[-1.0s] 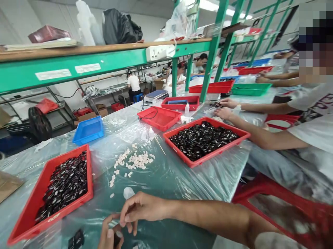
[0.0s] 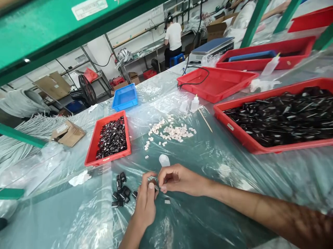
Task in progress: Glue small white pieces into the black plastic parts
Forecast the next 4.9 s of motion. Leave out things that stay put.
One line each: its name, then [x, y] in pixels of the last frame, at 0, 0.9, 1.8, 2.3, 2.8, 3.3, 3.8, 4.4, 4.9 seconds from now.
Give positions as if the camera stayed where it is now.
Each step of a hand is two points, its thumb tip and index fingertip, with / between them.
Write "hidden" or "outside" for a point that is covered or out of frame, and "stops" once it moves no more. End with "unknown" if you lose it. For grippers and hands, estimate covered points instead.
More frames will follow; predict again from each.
small black plastic part: [155, 188] hidden [154, 191] [156, 195] [157, 197] [158, 202] [147, 195] hidden hidden
small white piece: hidden hidden [158, 190] [162, 195] [163, 198] [164, 201] hidden hidden hidden
left hand: [150, 180]/[155, 177] [153, 184]/[160, 179] [156, 188]/[159, 180] [160, 194]/[162, 183] [163, 196]/[163, 188] [164, 202]/[165, 195] [154, 190]/[150, 179] [136, 170]/[134, 165] [98, 122]/[99, 121]
right hand: [161, 191]/[161, 188] [160, 187]/[162, 191] [159, 188]/[162, 191] [160, 192]/[165, 196] [161, 196]/[166, 197] [162, 202]/[167, 200] [166, 171]/[161, 162] [183, 130]/[179, 128] [180, 130]/[178, 129]

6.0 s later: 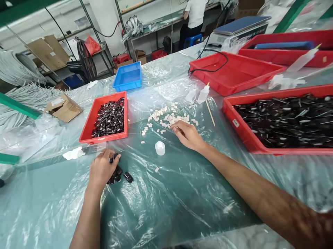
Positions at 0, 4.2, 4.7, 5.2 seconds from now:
right hand: [175, 129]/[170, 130] [159, 156]/[152, 144] [158, 160]/[152, 145] [157, 159]/[152, 146]

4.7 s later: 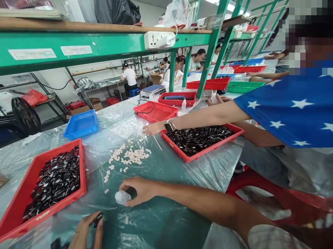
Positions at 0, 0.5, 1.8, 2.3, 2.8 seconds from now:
translucent glue bottle: [122, 198] [123, 197] [127, 188] stops
right hand: [127, 210]/[118, 193] [126, 208]/[119, 194] [131, 197]/[123, 187] [136, 191]/[134, 184] [135, 189]/[139, 188]

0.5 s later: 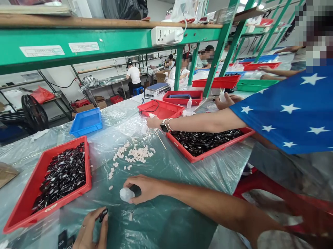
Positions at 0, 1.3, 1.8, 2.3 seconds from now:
translucent glue bottle: [126, 194] [131, 185] stops
right hand: [130, 205]/[123, 191] [135, 194]/[127, 185] [139, 189]/[138, 182] [139, 187]/[143, 186]

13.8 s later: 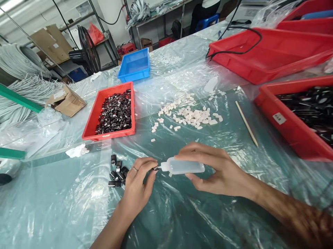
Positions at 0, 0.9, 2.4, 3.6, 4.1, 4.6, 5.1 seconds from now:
translucent glue bottle: [183, 166] [185, 171] [177, 170] [191, 139] [182, 129] [185, 130] [185, 130]
small black plastic part: [156, 168] [158, 169] [152, 167] [153, 164] [159, 163] [155, 164] [161, 172]
left hand: [153, 169]/[159, 166] [154, 170]/[162, 167] [152, 166]/[155, 167] [152, 166]/[153, 164] [157, 169]/[156, 164] [155, 166]/[154, 164] [161, 173]/[162, 172]
right hand: [187, 169]/[174, 161] [190, 174]/[175, 166] [183, 175]/[168, 163] [194, 143]/[189, 135] [183, 140]/[180, 128] [219, 117]/[213, 119] [216, 121]/[210, 123]

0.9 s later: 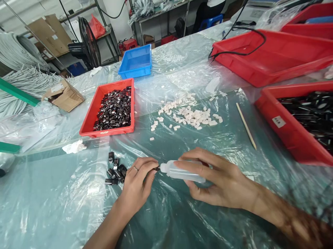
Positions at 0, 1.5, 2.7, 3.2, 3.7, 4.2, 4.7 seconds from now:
translucent glue bottle: [183, 172] [175, 170] [191, 139] [182, 129] [184, 130] stops
small black plastic part: [157, 168] [151, 166] [151, 163] [158, 162] [154, 163] [160, 171] [171, 187]
left hand: [152, 169]/[160, 166] [150, 165]/[153, 166] [151, 165]/[152, 163] [155, 168]/[154, 163] [154, 165]/[153, 163] [159, 172]/[160, 171] [170, 190]/[173, 186]
right hand: [189, 175]/[174, 166] [182, 175]/[168, 163] [194, 143]/[189, 135] [182, 140]/[180, 127] [219, 118]/[213, 120] [216, 122]/[210, 124] [188, 213]/[185, 211]

